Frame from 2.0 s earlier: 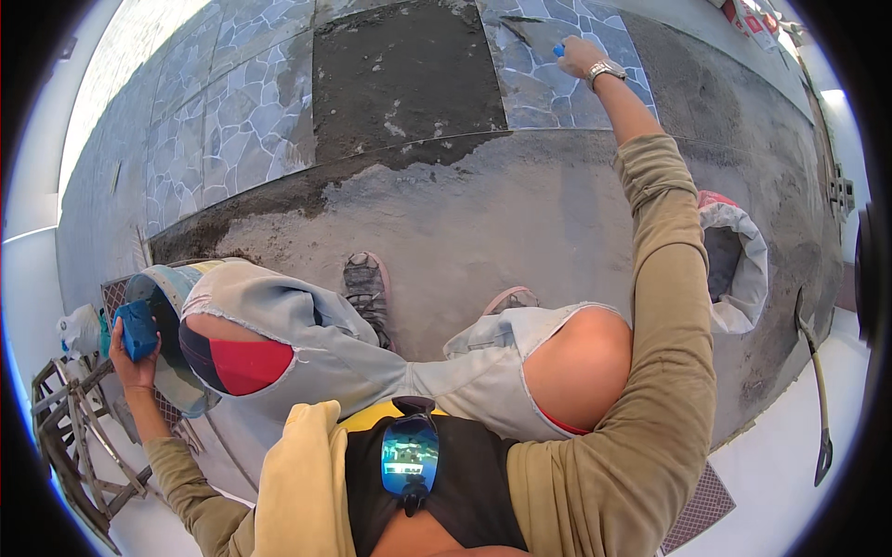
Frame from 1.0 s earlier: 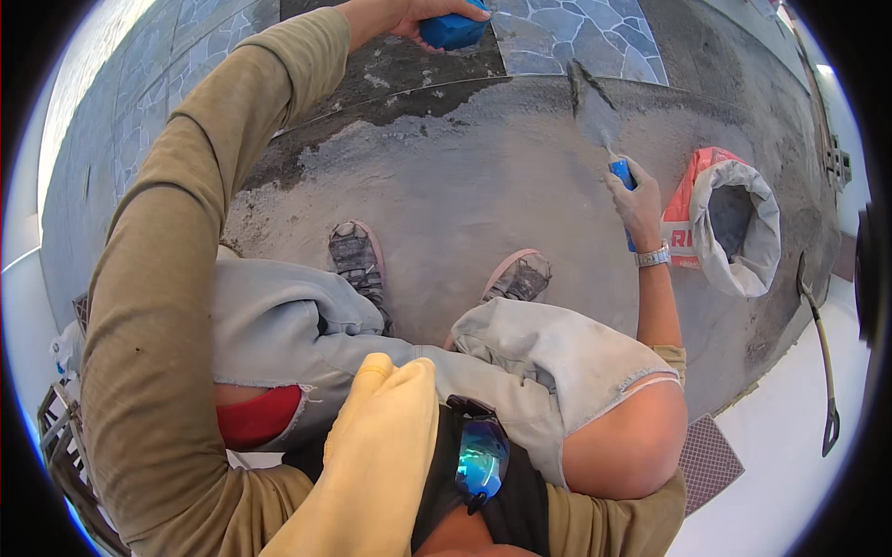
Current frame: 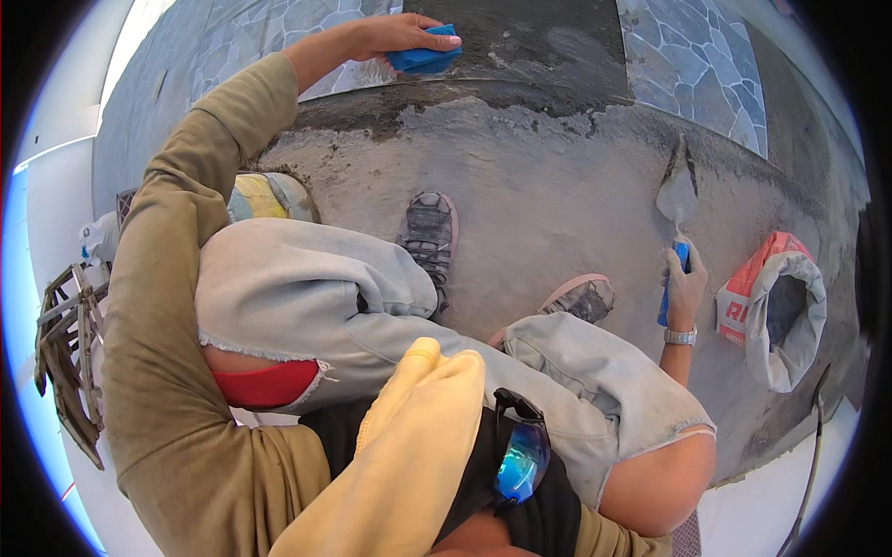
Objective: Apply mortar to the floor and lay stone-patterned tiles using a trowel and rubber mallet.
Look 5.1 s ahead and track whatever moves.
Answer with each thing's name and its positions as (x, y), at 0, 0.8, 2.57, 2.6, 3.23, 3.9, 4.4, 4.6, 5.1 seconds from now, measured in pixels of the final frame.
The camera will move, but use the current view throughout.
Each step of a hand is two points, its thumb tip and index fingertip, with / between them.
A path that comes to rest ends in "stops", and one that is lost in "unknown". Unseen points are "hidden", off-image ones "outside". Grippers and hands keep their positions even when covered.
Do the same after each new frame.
blue plastic scoop: (425, 54) (404, 36) hidden hidden (153, 261) outside (476, 26) outside (524, 5)
blue-handled trowel: (677, 209) (669, 203) (702, 333) (697, 327) (700, 336) (690, 334) (692, 343) (691, 338) (689, 335)
left hand: (454, 48)/(445, 45) (422, 31)/(413, 31) (186, 230)/(183, 227) (189, 231)/(185, 225) (135, 252)/(155, 233) outside (499, 26)/(489, 26) outside outside/(526, 3)
right hand: (670, 250)/(676, 237) (663, 252)/(669, 239) (684, 262)/(691, 248) (677, 246)/(683, 231) (689, 325)/(696, 312) (681, 366)/(692, 355) (682, 377)/(694, 367) (681, 370)/(693, 359) (681, 368)/(693, 358)

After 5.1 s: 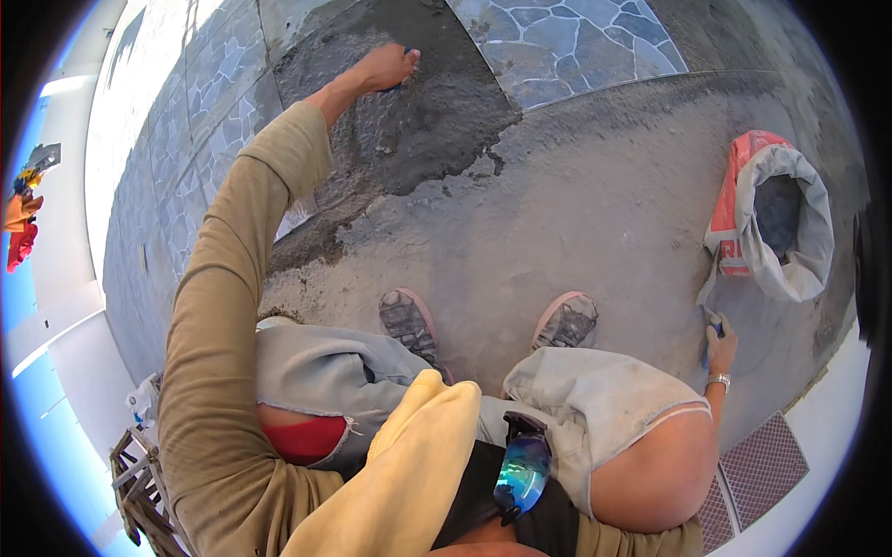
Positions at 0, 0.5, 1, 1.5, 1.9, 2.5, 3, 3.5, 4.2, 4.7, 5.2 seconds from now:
blue plastic scoop: (400, 72) (151, 257) (177, 345) (203, 399) (310, 137) outside (362, 4) (330, 131) (452, 54) (181, 277) (271, 390)
blue-handled trowel: (707, 292) (703, 294) (750, 337) (747, 341) (747, 341) (747, 341) (747, 341) (747, 341) (747, 341) (747, 341) hidden
left hand: (420, 52)/(402, 69) (153, 227)/(166, 223) (244, 411)/(254, 404) (182, 396)/(190, 374) (310, 104)/(340, 95) outside outside (345, 122)/(330, 140) (455, 59)/(438, 70) (174, 276)/(176, 236) (226, 399)/(214, 392)
right hand: (710, 329)/(719, 313) (711, 339)/(718, 329) (735, 362)/(738, 368) (631, 250)/(629, 252) (519, 294)/(519, 294) (525, 294)/(521, 299) (523, 298)/(520, 303) (528, 287)/(526, 292) (529, 279)/(528, 284) (532, 276)/(532, 282) (548, 268)/(550, 273)

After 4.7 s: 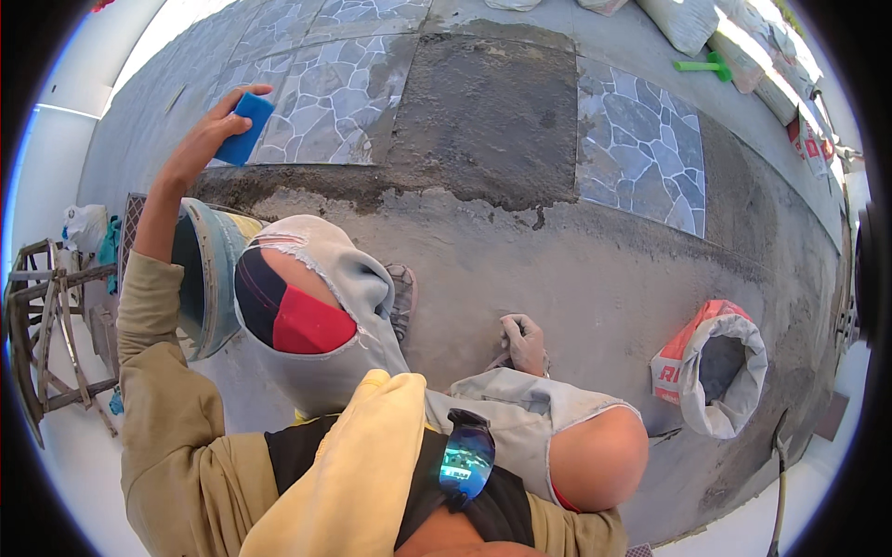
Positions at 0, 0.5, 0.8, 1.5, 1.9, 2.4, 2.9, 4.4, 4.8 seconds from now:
blue plastic scoop: (244, 128) (223, 292) (223, 292) hidden hidden hidden hidden hidden hidden
stone-patterned tile with brown lattice back: (132, 230) (132, 230) (132, 230) (130, 271) (83, 165) (445, 14) (635, 67) (491, 111) (492, 114)
left hand: (247, 120)/(267, 92) (180, 271)/(168, 258) (118, 305)/(139, 307) (135, 283)/(126, 281) (64, 175)/(58, 167) outside (652, 35)/(764, 13) (396, 111)/(401, 127) (397, 109)/(403, 125)
right hand: (506, 318)/(502, 323) (517, 320)/(515, 325) (520, 315)/(520, 320) (524, 307)/(520, 311) (544, 150)/(541, 168) (561, 76)/(541, 73) (701, 126)/(672, 112) (587, 134)/(588, 138) (587, 136)/(585, 141)

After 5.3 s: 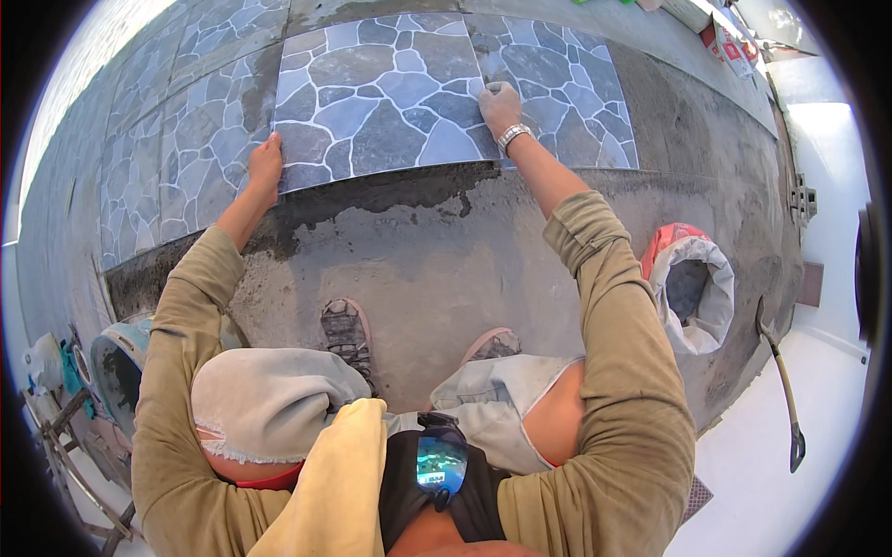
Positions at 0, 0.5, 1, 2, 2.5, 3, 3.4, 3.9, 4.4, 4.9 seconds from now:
stone-patterned tile with brown lattice back: (383, 97) (381, 104) (386, 105) (390, 121) (373, 134) (374, 126) (379, 101) (379, 103) (382, 108) (386, 117)
left hand: (274, 135)/(287, 142) (287, 134)/(273, 127) (350, 180)/(375, 154) (324, 134)/(305, 93) (290, 146)/(280, 107) (295, 151)/(282, 108) (302, 149)/(290, 105) (378, 145)/(376, 88) (375, 145)/(378, 86) (366, 153)/(398, 88)
right hand: (480, 88)/(486, 90) (475, 84)/(480, 82) (474, 86)/(479, 84) (492, 115)/(495, 114) (470, 110)/(481, 109) (476, 114)/(482, 113) (485, 117)/(487, 115) (590, 168)/(588, 165) (659, 222)/(654, 214) (592, 29)/(594, 24)

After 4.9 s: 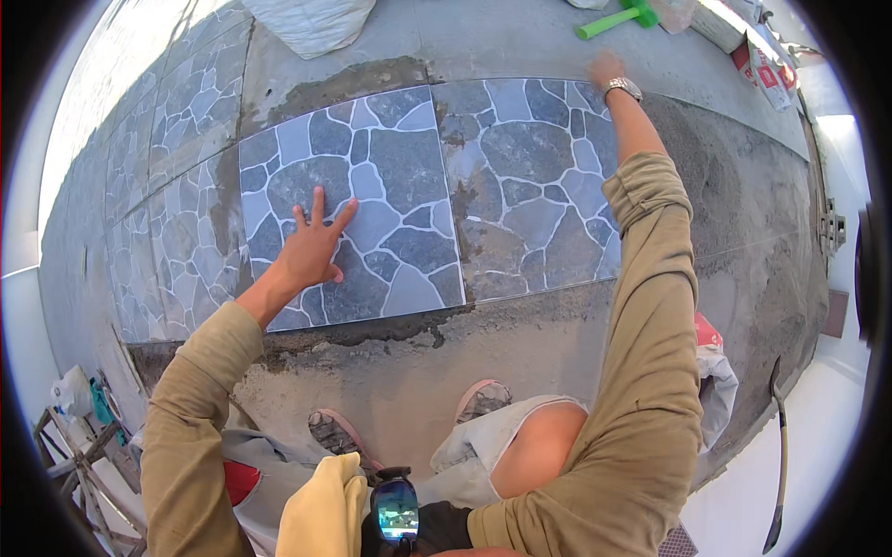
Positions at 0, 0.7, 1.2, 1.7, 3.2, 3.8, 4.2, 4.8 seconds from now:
green rubber mallet: (617, 19) (595, 24) (422, 159) (346, 227) (316, 206) (374, 256) (384, 260) (314, 191)
left hand: (330, 279)/(351, 201) (322, 292)/(340, 213) (311, 264)/(325, 205) (319, 275)/(319, 212) (315, 284)/(325, 218) (313, 273)/(315, 211) (322, 267)/(306, 202) (319, 277)/(301, 211)
right hand: (587, 64)/(590, 55) (579, 37)/(578, 39) (453, 210)/(460, 207) (364, 243)/(388, 247) (363, 235)/(377, 232) (411, 298)/(427, 297) (412, 306)/(426, 316) (357, 242)/(371, 246)

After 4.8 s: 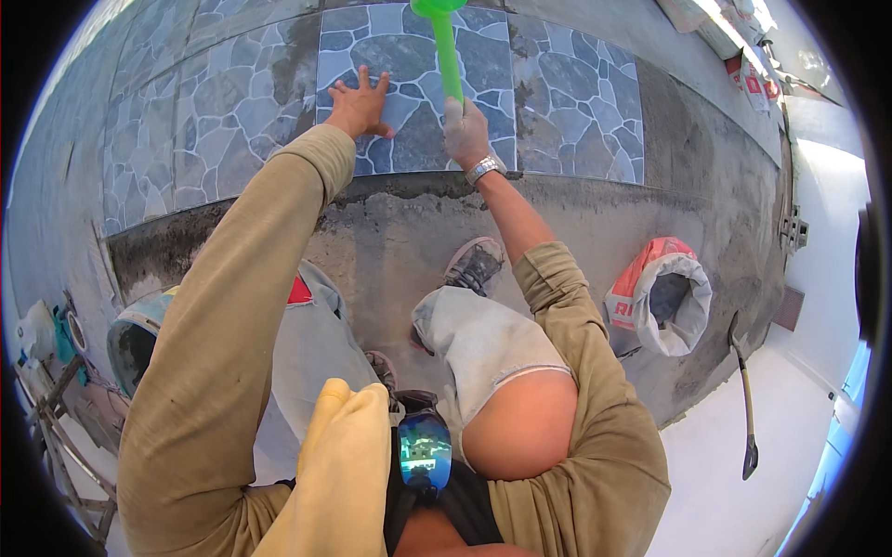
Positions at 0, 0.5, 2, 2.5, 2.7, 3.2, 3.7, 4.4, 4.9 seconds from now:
green rubber mallet: (446, 45) (406, 25) (407, 22) (378, 14) (414, 35) (421, 21) (483, 30) (478, 34) (470, 33)
left hand: (392, 133)/(392, 72) (396, 133)/(396, 70) (399, 128)/(402, 65) (392, 127)/(395, 66) (405, 121)/(410, 63) (382, 125)/(395, 67) (395, 125)/(404, 63) (394, 125)/(403, 63) (386, 127)/(394, 66)
right hand: (457, 100)/(456, 113) (426, 74)/(431, 89) (422, 65)/(430, 80) (405, 64)/(410, 77) (428, 76)/(435, 89) (439, 76)/(436, 92) (480, 76)/(479, 97) (478, 88)/(475, 106) (480, 87)/(476, 109)

